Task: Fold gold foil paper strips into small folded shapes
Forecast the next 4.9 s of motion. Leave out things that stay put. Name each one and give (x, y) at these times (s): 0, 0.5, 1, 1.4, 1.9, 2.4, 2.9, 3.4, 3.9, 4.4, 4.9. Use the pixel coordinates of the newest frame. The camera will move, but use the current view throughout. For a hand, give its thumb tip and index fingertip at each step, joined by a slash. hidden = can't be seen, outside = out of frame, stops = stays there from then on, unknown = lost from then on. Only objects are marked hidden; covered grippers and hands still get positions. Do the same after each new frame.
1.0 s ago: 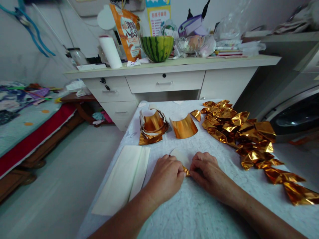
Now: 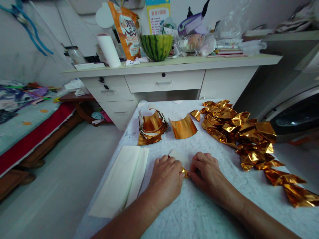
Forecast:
gold foil paper strip with white backing: (184, 170) (183, 170) (182, 170) (183, 170) (183, 170) (185, 170) (182, 167) (180, 166) (180, 157) (187, 159) (189, 167)
left hand: (182, 173)/(180, 176) (181, 173)/(178, 175) (177, 174)/(177, 175) (177, 174)/(177, 175) (176, 175)/(177, 175) (175, 174)/(177, 174) (176, 174)/(178, 148) (177, 167)/(175, 141) (174, 153)/(173, 144) (180, 162)/(176, 154) (182, 173)/(186, 166)
right hand: (190, 171)/(192, 176) (191, 171)/(188, 172) (188, 172)/(186, 175) (185, 173)/(186, 171) (193, 172)/(188, 158) (199, 171)/(191, 158) (192, 172)/(193, 168) (193, 173)/(191, 164) (197, 160)/(199, 144) (197, 155)/(199, 162) (196, 161)/(197, 164)

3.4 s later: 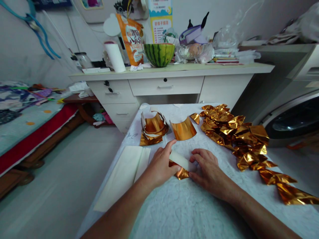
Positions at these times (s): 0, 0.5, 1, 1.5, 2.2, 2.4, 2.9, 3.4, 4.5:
gold foil paper strip with white backing: (180, 165) (180, 157) (187, 159) (188, 167) (189, 169) (190, 169) (189, 169) (189, 167) (187, 166)
left hand: (177, 166)/(175, 142) (175, 153)/(173, 144) (180, 161)/(177, 154) (182, 172)/(186, 166) (184, 177)/(194, 176) (185, 179)/(194, 175) (189, 188)/(188, 178) (186, 180)/(189, 181) (182, 179)/(182, 181)
right hand: (192, 172)/(191, 164) (196, 160)/(198, 145) (196, 155)/(198, 162) (195, 162)/(196, 164) (197, 163)/(192, 166) (201, 168)/(191, 168) (196, 169)/(194, 171) (194, 171)/(192, 175) (191, 177)/(190, 180)

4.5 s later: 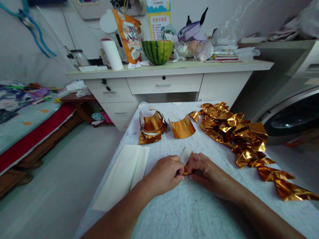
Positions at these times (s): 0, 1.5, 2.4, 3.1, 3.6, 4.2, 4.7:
right hand: (190, 175)/(189, 178) (188, 170)/(188, 174) (188, 169)/(188, 174) (189, 168)/(188, 173) (188, 169)/(189, 172) (188, 169)/(193, 168) (192, 168)/(193, 164)

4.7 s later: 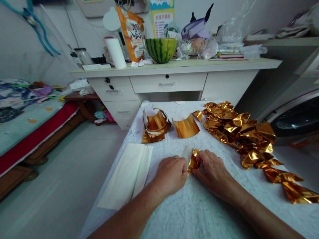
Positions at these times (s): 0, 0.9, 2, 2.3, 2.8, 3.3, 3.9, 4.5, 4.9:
gold foil paper strip with white backing: (191, 161) (192, 161) (191, 161) (190, 161) (190, 159) (192, 154) (190, 155) stops
left hand: (185, 173)/(183, 174) (184, 173)/(185, 173) (189, 170)/(185, 162) (189, 170)/(184, 155) (188, 169)/(182, 144) (187, 164)/(184, 142) (181, 150)/(176, 146) (181, 155)/(183, 144) (180, 153)/(182, 149)
right hand: (196, 168)/(197, 164) (207, 157)/(205, 155) (197, 156)/(197, 156) (197, 156)/(196, 156) (197, 155)/(198, 156) (199, 154)/(202, 153) (197, 158)/(201, 154) (196, 157)/(201, 150) (193, 160)/(197, 155)

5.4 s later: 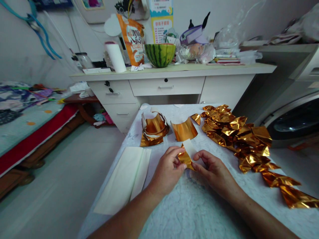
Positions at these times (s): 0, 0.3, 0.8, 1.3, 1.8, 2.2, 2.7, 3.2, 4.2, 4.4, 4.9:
gold foil paper strip with white backing: (188, 158) (186, 160) (185, 162) (185, 166) stops
left hand: (184, 166)/(187, 151) (179, 165)/(185, 151) (177, 165)/(184, 151) (180, 168)/(187, 159) (181, 172)/(183, 175) (180, 175)/(183, 177) (179, 175)/(183, 177) (181, 176)/(182, 176) (184, 177)/(183, 176) (184, 177)/(183, 176) (184, 177)/(183, 170)
right hand: (192, 164)/(194, 162) (204, 162)/(198, 157) (197, 172)/(191, 174) (188, 177)/(187, 181) (187, 174)/(186, 178) (187, 174)/(187, 176) (188, 173)/(187, 176) (188, 173)/(187, 176) (188, 173)/(188, 172) (189, 173)/(187, 169) (196, 170)/(190, 156)

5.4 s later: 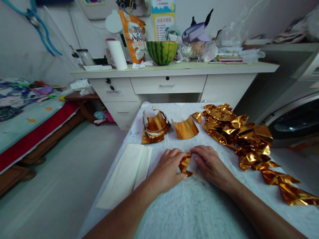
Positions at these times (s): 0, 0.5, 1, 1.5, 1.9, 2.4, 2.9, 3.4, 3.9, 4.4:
left hand: (186, 176)/(189, 160) (182, 177)/(180, 165) (183, 164)/(183, 160) (175, 158)/(177, 159) (179, 162)/(185, 164) (188, 176)/(188, 170) (186, 175)/(189, 169) (188, 173)/(189, 170) (187, 172)/(188, 170) (191, 180)/(190, 173)
right hand: (196, 157)/(189, 152) (199, 160)/(194, 159) (200, 157)/(201, 158) (198, 163)/(193, 165) (199, 166)/(193, 168) (196, 180)/(191, 170) (197, 179)/(191, 169) (198, 174)/(191, 170) (203, 174)/(192, 171) (200, 173)/(195, 174)

